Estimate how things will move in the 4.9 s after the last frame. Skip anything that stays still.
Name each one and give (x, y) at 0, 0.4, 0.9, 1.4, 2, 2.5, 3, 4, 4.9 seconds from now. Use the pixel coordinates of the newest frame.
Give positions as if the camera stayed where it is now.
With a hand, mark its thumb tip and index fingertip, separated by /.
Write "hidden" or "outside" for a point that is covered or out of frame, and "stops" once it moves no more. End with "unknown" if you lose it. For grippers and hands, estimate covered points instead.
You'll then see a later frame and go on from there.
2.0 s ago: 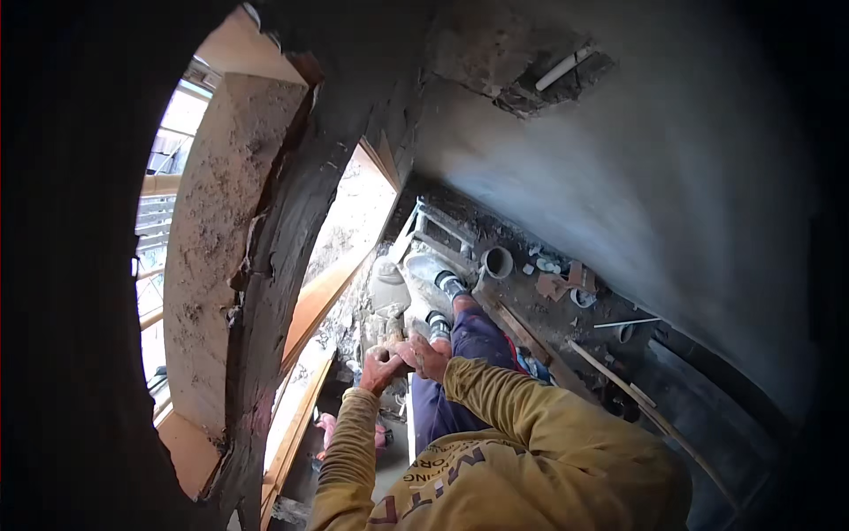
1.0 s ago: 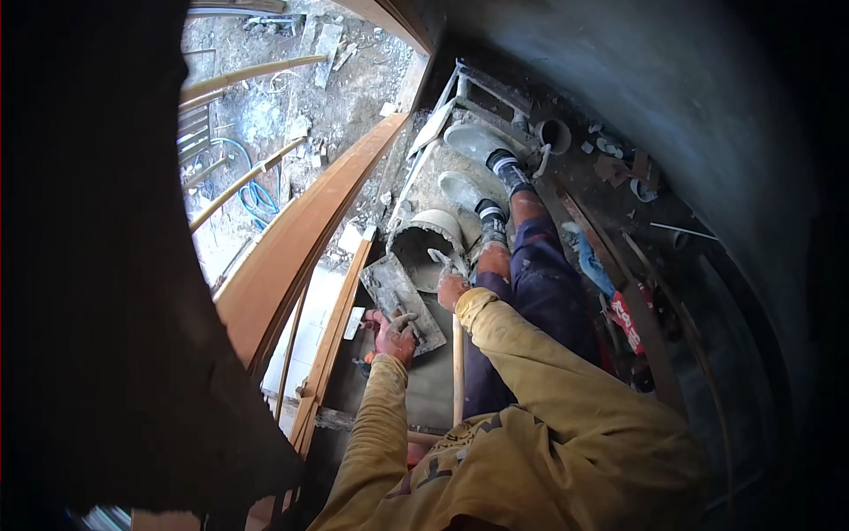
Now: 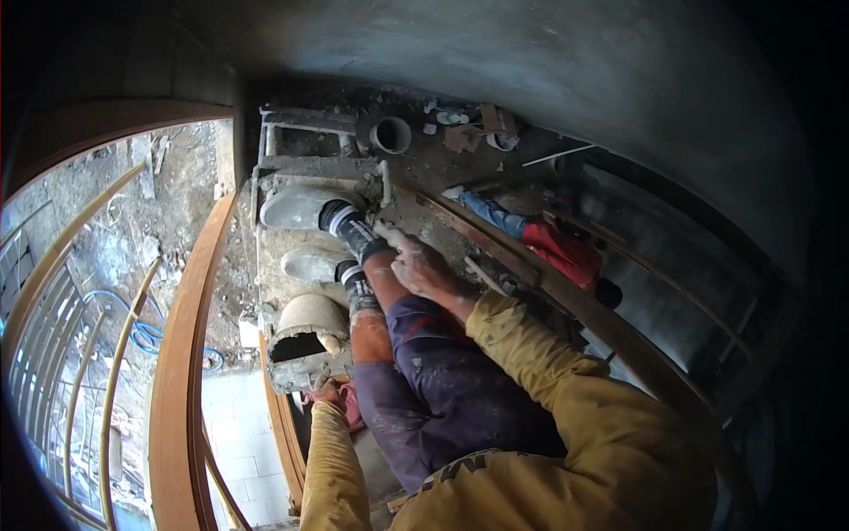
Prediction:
rectangular plastering float: (313, 370) (310, 370) (295, 383) stops
left hand: (336, 387)/(340, 374) (343, 392)/(339, 378) (349, 388)/(348, 373) (323, 396)/(316, 377) (293, 408)/(286, 383) (306, 423)/(301, 400) (304, 424)/(302, 406) unknown
right hand: (395, 262)/(384, 229) (476, 305)/(484, 293) (455, 313)/(446, 310) (470, 340)/(450, 327) (463, 292)/(468, 272) (477, 227)/(485, 222) (467, 276)/(463, 248) (439, 266)/(427, 257) (452, 268)/(448, 268)

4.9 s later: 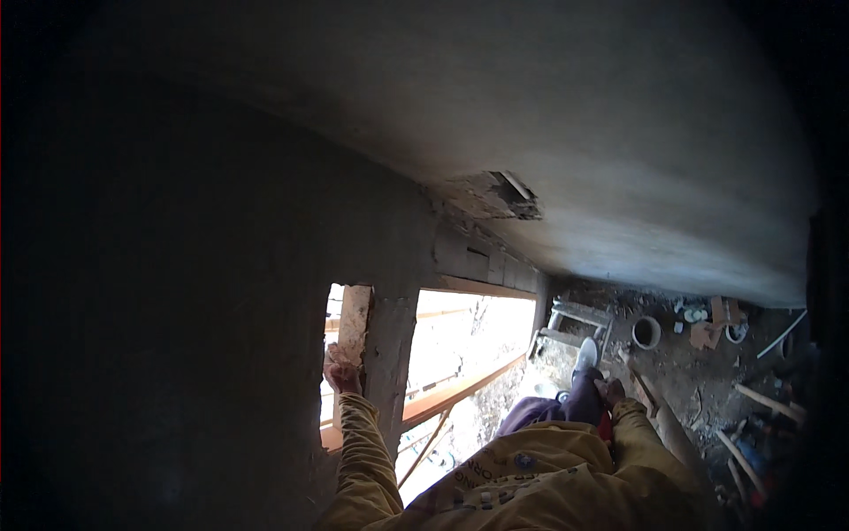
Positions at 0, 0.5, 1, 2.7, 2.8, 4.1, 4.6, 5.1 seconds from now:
metal hatchet: hidden hidden hidden hidden hidden (683, 378) (614, 334) (485, 262)
left hand: (331, 347)/(345, 345) (329, 347)/(338, 347) (327, 348)/(337, 351) (495, 273)/(493, 278) (495, 274)/(493, 278) (427, 295)/(425, 296) (319, 352)/(326, 356) (327, 348)/(337, 345)
right hand: (594, 382)/(599, 388) (597, 382)/(602, 385) (590, 384)/(596, 386) (606, 376)/(605, 379) (604, 377)/(603, 381) (681, 388)/(668, 391) (668, 381)/(672, 380) (489, 305)/(495, 307)

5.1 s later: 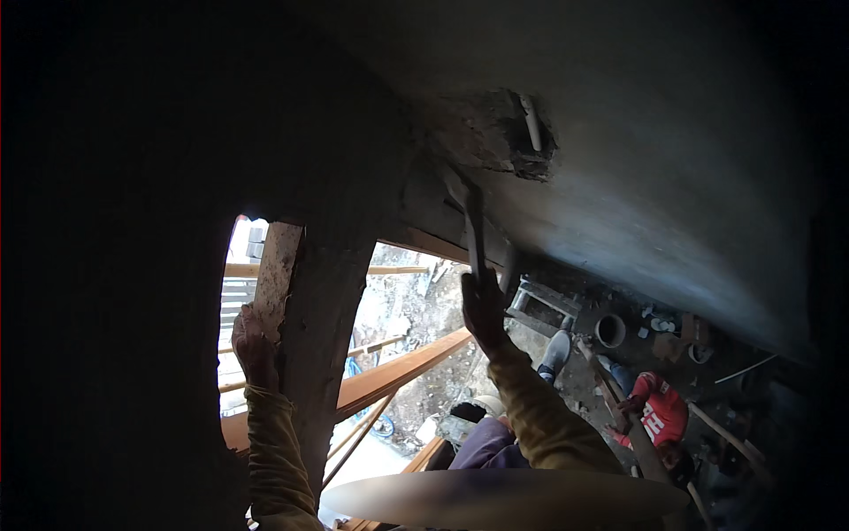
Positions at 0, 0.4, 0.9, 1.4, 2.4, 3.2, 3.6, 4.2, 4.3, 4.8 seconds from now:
metal hatchet: (471, 219) (430, 176) (431, 177) (418, 182) (458, 177) (488, 180) (472, 167) (435, 184) (440, 175) (468, 196)
left hand: (244, 309)/(260, 304) (255, 314)/(256, 304) (246, 303)/(263, 298) (247, 329)/(242, 297) (250, 304)/(263, 301) stops
right hand: (466, 276)/(473, 280) (425, 220)/(436, 221) (421, 214)/(431, 219) (406, 244)/(409, 239) (419, 220)/(426, 220) (431, 222)/(435, 219) (432, 221)/(438, 224) (430, 220)/(437, 227) (429, 222)/(439, 228) (446, 230)/(450, 245)

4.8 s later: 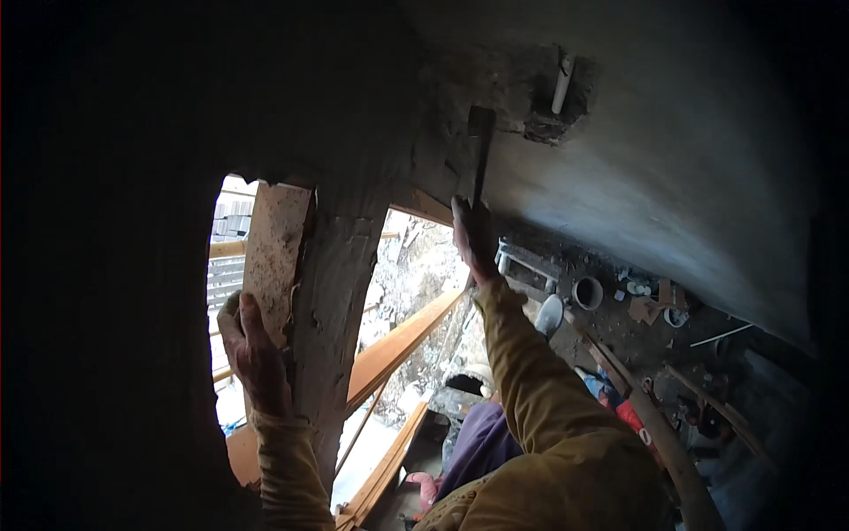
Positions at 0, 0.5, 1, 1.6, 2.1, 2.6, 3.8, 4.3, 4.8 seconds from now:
metal hatchet: (480, 157) (462, 129) (471, 127) (541, 166) (478, 148) (455, 154) (464, 159) (469, 149) (476, 145)
left hand: (239, 296)/(241, 291) (243, 294)/(243, 293) (243, 296)/(244, 295) (242, 298)/(247, 296) (240, 299)/(241, 297) (239, 299)/(240, 296) (240, 303)/(240, 297) (238, 305)/(242, 296) (239, 316)/(231, 294)

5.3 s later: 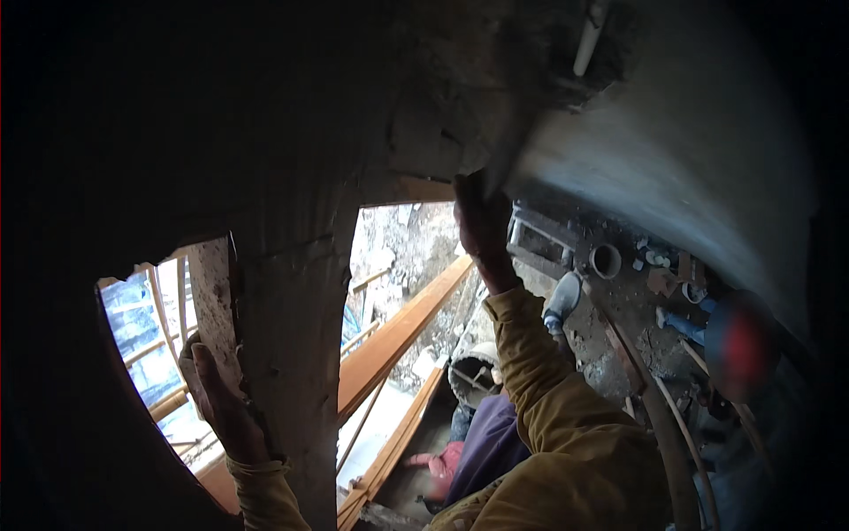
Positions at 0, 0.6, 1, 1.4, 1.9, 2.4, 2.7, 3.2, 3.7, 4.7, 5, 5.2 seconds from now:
metal hatchet: (513, 119) (469, 133) (526, 160) (526, 141) (514, 137) (515, 147) (492, 184) (486, 139) (466, 130) (452, 108) (541, 112) (446, 98)
left hand: (195, 355)/(208, 330) (197, 361)/(204, 335) (193, 360)/(205, 333) (193, 363)/(204, 337) (190, 360)/(203, 337) (188, 364)/(201, 338) (192, 362)/(203, 336) (197, 356)/(208, 331) (194, 354)/(204, 329) (202, 347)/(209, 332) (203, 347)/(212, 330) (208, 342)/(214, 328)
right hand: (456, 183)/(457, 194) (446, 181)/(450, 198) (457, 175)/(459, 188) (465, 202)/(471, 214) (460, 189)/(462, 203) (459, 185)/(461, 196) (469, 220)/(473, 233) (455, 171)/(462, 172) (459, 169)/(463, 177) (439, 160)/(448, 169) (448, 188)/(459, 182) (424, 155)/(433, 166)

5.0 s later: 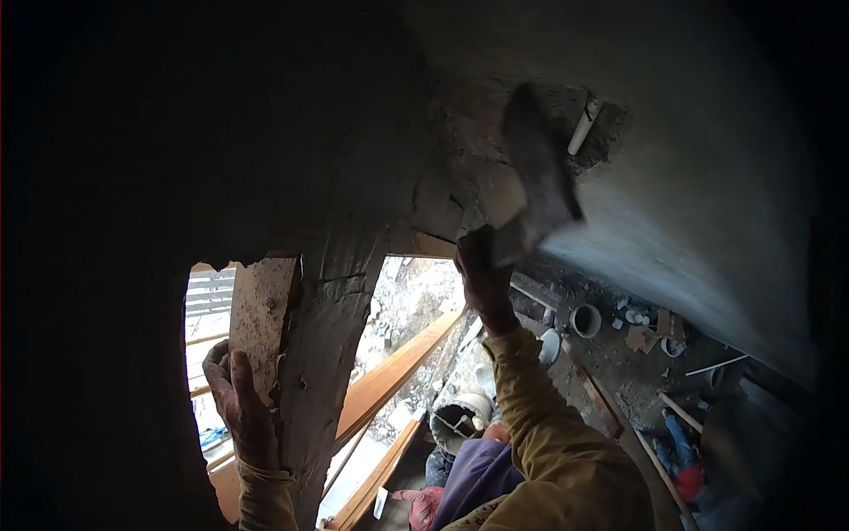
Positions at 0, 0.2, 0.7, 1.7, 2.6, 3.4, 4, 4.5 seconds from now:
metal hatchet: (537, 186) (460, 168) (458, 169) (452, 175) (446, 159) (484, 179) (443, 160) (503, 190)
right hand: (455, 246)/(463, 241) (436, 216)/(442, 226) (443, 217)/(444, 224) (438, 222)/(438, 222) (429, 205)/(432, 217) (440, 214)/(446, 206) (436, 215)/(443, 224) (472, 223)/(479, 214)

